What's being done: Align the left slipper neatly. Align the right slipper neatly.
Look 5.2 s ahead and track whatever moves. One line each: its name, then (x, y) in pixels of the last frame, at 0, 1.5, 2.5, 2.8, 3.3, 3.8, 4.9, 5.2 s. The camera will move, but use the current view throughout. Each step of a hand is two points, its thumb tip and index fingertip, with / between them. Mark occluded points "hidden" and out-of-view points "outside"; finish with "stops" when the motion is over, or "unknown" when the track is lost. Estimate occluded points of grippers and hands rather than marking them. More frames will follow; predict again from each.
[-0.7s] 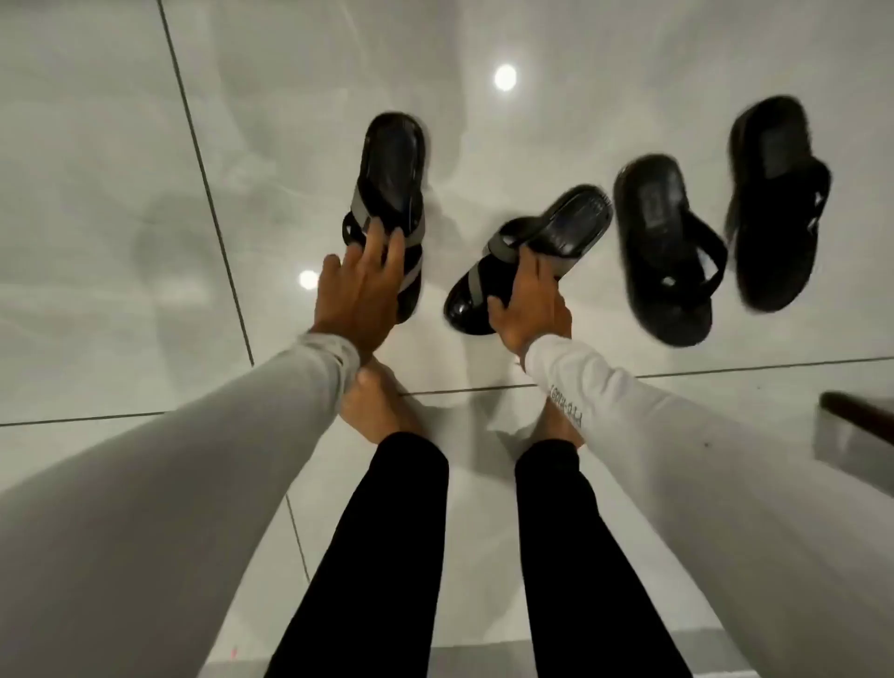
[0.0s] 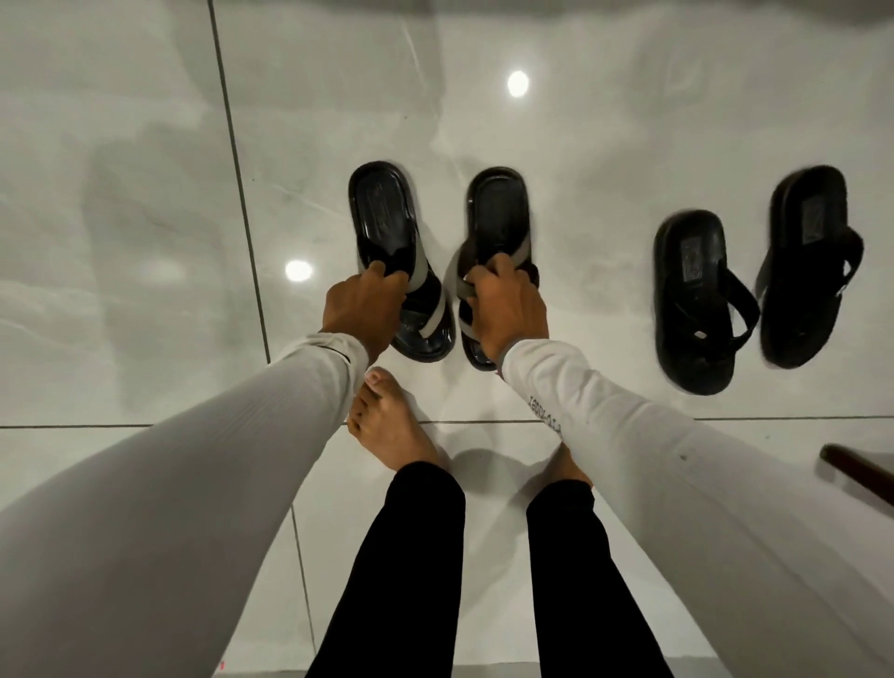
black sandal with grey straps: (398, 260) (313, 202) (343, 208) stops
black sandal with grey straps: (496, 266) (384, 199) (372, 195) stops
all-black flip-flop: (698, 302) (698, 302) (710, 301) (699, 300) (627, 213) (600, 194) (872, 95) outside
all-black flip-flop: (809, 266) (809, 266) (824, 263) (806, 266) (718, 204) (685, 208) outside outside
left hand: (396, 294)/(391, 284) (324, 234)/(298, 165) (742, 352)/(738, 301) (738, 341)/(758, 282) (608, 236)/(649, 169) (595, 255)/(590, 169) (831, 172)/(827, 85) (849, 159)/(844, 70)
right hand: (481, 299)/(479, 281) (370, 230)/(404, 199) (810, 326)/(837, 267) (811, 333)/(830, 268) (703, 276)/(713, 222) (666, 277)/(694, 206) (884, 187)/outside (893, 176)/outside

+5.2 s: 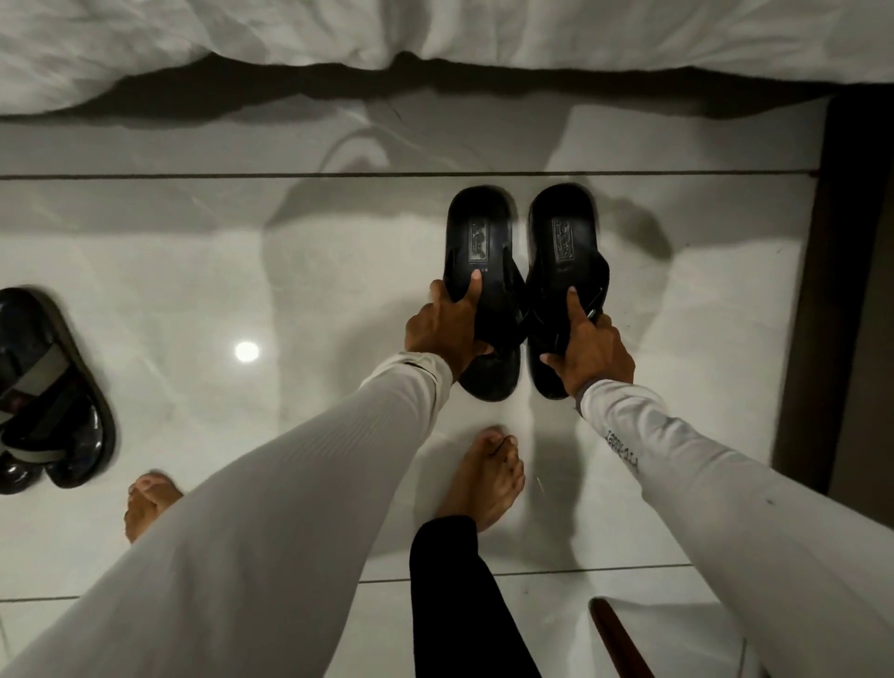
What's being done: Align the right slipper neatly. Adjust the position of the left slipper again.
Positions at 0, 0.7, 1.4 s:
black sandal with grey straps: (8, 454) (8, 454) (0, 384)
all-black flip-flop: (485, 291) (441, 305) hidden
all-black flip-flop: (564, 289) (515, 308) hidden
left hand: (488, 348)/(474, 270) (273, 438)/(232, 342) outside
right hand: (545, 357)/(576, 287) (384, 416)/(408, 318) (22, 427)/(0, 369)

